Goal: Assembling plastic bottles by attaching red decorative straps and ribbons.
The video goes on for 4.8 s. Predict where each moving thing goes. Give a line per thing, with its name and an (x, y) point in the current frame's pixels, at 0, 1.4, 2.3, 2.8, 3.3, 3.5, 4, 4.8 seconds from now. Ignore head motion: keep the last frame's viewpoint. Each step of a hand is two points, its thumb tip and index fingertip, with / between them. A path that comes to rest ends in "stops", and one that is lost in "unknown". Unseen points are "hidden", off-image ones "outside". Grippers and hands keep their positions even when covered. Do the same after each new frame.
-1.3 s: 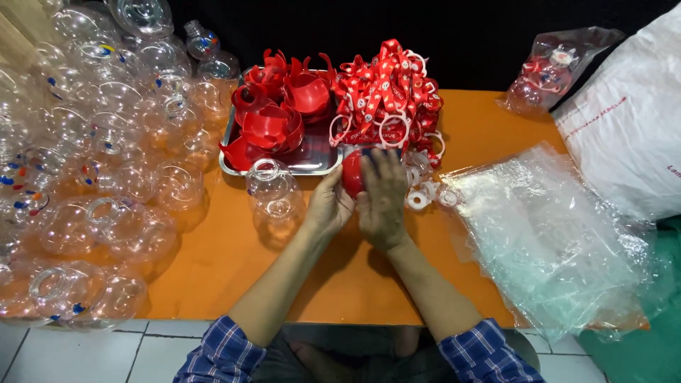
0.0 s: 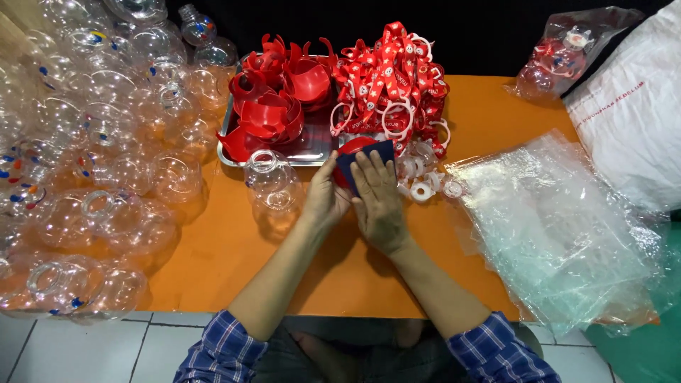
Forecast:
red plastic cape-shaped sleeve: (351, 154) (360, 183) (351, 145) (352, 158) (352, 164) (342, 163) (357, 188) (351, 189)
navy blue cloth: (365, 162) (363, 162) (356, 161) (373, 156) (376, 174) (421, 159) (364, 209) (361, 188)
left hand: (336, 150)/(347, 151) (349, 165)/(370, 177) (328, 149)/(349, 146) (333, 150)/(349, 143) (332, 151)/(342, 147) (323, 146)/(335, 148) (351, 156)/(361, 160) (346, 159)/(366, 164)
right hand: (353, 199)/(351, 163) (368, 182)/(365, 149) (342, 194)/(339, 160) (376, 178)/(384, 145) (382, 184)/(379, 171) (437, 167)/(421, 163) (358, 193)/(361, 180) (351, 196)/(349, 174)

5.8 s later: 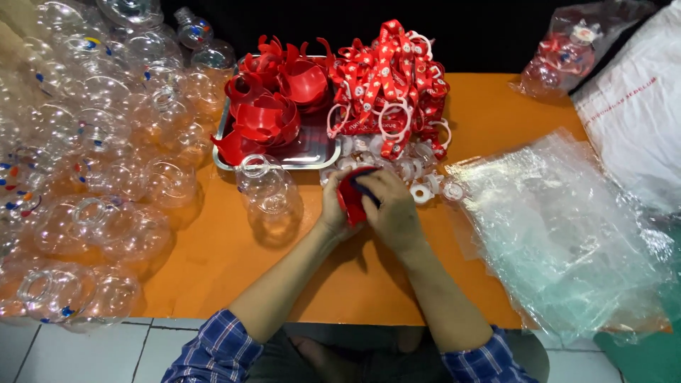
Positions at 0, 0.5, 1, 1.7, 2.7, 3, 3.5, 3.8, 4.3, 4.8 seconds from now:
red plastic cape-shaped sleeve: (352, 197) (349, 199) (354, 186) (362, 186) (355, 190) (345, 183) (348, 181) (355, 178) (379, 186) (346, 222)
navy blue cloth: (365, 188) (358, 194) (357, 210) (349, 215) (369, 258) (390, 234) (376, 222) (408, 217) stops
left hand: (347, 168)/(367, 169) (349, 169)/(363, 171) (347, 160)/(365, 167) (354, 166)/(368, 176) (344, 163)/(357, 171) (328, 162)/(362, 148) (326, 154)/(346, 165) (328, 153)/(347, 167) (351, 187)/(327, 158) (291, 185)/(240, 167)
right hand: (366, 193)/(356, 180) (359, 200)/(350, 186) (347, 217)/(340, 205) (339, 218)/(330, 214) (361, 263)/(349, 257) (392, 232)/(378, 225) (369, 222)/(372, 196) (359, 202)/(369, 173) (409, 166)/(388, 178) (367, 190)/(360, 206)

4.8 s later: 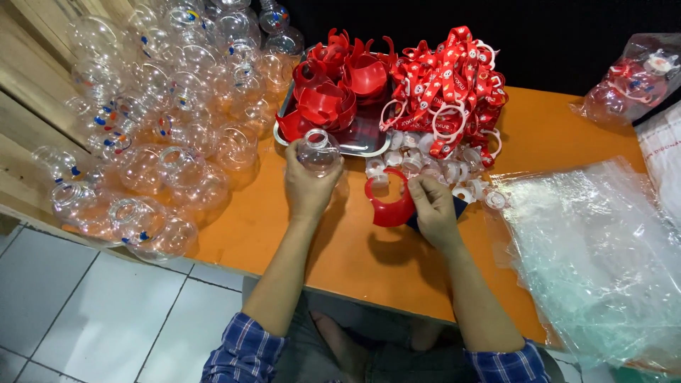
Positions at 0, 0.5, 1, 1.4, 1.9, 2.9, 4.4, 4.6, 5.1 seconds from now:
red plastic cape-shaped sleeve: (390, 206) (395, 212) (393, 217) (395, 220) (396, 221) (388, 192) (386, 185) (379, 187) (375, 191)
clear snowman-shaped bottle: (318, 160) (364, 184) (366, 188) (368, 190) (370, 191) (372, 183) (383, 182) (378, 184) (376, 189)
left hand: (345, 165)/(303, 141) (384, 202)/(358, 156) (384, 199)/(366, 161) (383, 203)/(369, 161) (384, 206)/(372, 164) (357, 175)/(350, 149) (393, 217)/(375, 157) (389, 221)/(375, 160) (376, 223)/(366, 158)
right hand: (415, 180)/(406, 194) (413, 179)/(403, 199) (413, 181)/(403, 204) (411, 182)/(403, 205) (410, 183)/(403, 207) (361, 215)/(399, 161) (392, 189)/(400, 159) (383, 197)/(392, 166) (371, 213)/(385, 171)

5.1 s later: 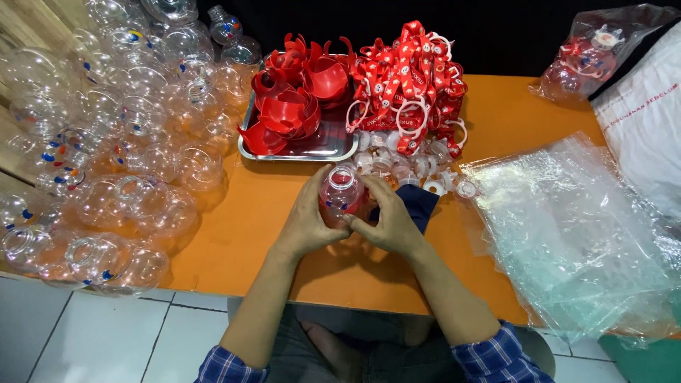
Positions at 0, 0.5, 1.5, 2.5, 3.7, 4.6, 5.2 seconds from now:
red plastic cape-shaped sleeve: (344, 199) (355, 203) stops
clear snowman-shaped bottle: (344, 197) (355, 203) stops
red lanyard with pink ring: (412, 113) (412, 113) (411, 107) (453, 199) (483, 200) (534, 240) (528, 229)
left hand: (349, 231)/(331, 166) (370, 243)/(342, 165) (317, 191)/(331, 175) (436, 157)/(431, 112) (365, 248)/(372, 219) (400, 250)/(409, 248) (466, 280)/(454, 270)
right hand: (342, 221)/(352, 177) (385, 178)/(372, 173) (418, 106)/(423, 107) (453, 142)/(452, 138) (647, 102)/(634, 142) outside outside/(680, 172)

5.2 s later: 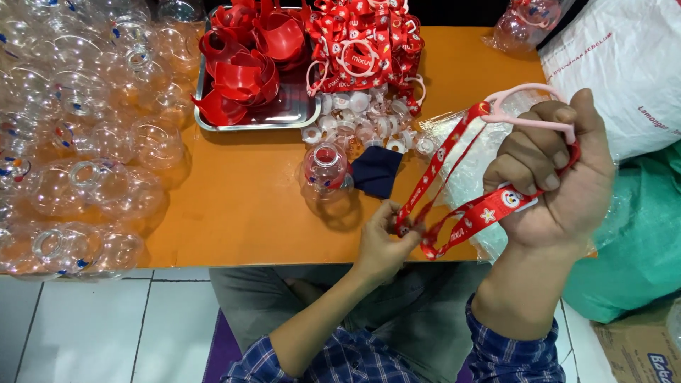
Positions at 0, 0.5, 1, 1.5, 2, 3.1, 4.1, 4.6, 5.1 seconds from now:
red lanyard with pink ring: (468, 181) (369, 199) (348, 210) (336, 208) (327, 206) (322, 226) (327, 224) (346, 220) (343, 200)
left hand: (423, 227)/(413, 219) (288, 227)/(296, 212) (274, 215)/(266, 195) (309, 226)/(286, 199) (306, 190)/(300, 165) (342, 233)/(341, 212) (337, 226)/(338, 208) (317, 210)/(321, 193) (268, 189)/(280, 159)
right hand: (583, 95)/(572, 131) (440, 161)/(430, 174) (412, 200)/(405, 180) (386, 219)/(368, 183) (354, 223)/(341, 188) (349, 227)/(347, 214) (361, 217)/(369, 227) (382, 220)/(381, 196) (410, 202)/(414, 194)

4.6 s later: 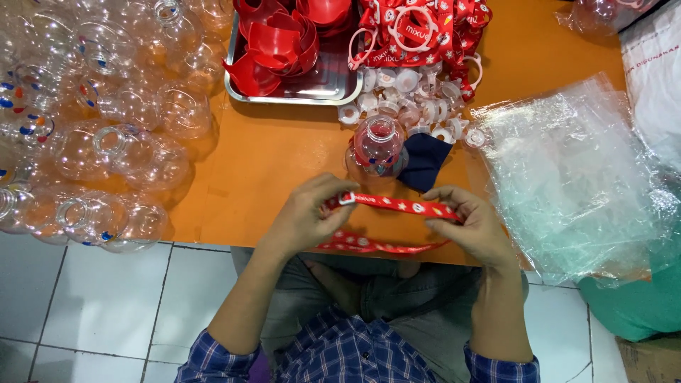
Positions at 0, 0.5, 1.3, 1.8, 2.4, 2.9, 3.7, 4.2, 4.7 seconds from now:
red lanyard with pink ring: (385, 218) (385, 197) (395, 208) (399, 218) (382, 206) (384, 200) (381, 184) (381, 182) (380, 189)
left hand: (355, 205)/(361, 187) (307, 181)/(324, 149) (389, 229)/(419, 140) (367, 198)/(386, 169) (386, 169)/(377, 187) (373, 177)/(370, 179) (377, 142)/(375, 149) (376, 136)/(378, 139) (359, 138)/(359, 154)
right hand: (424, 222)/(426, 194) (454, 202)/(460, 194) (395, 235)/(421, 176) (436, 205)/(418, 181) (414, 180)/(397, 185) (410, 176)/(406, 174) (405, 133)/(409, 141) (408, 127)/(402, 127) (408, 134)/(410, 147)

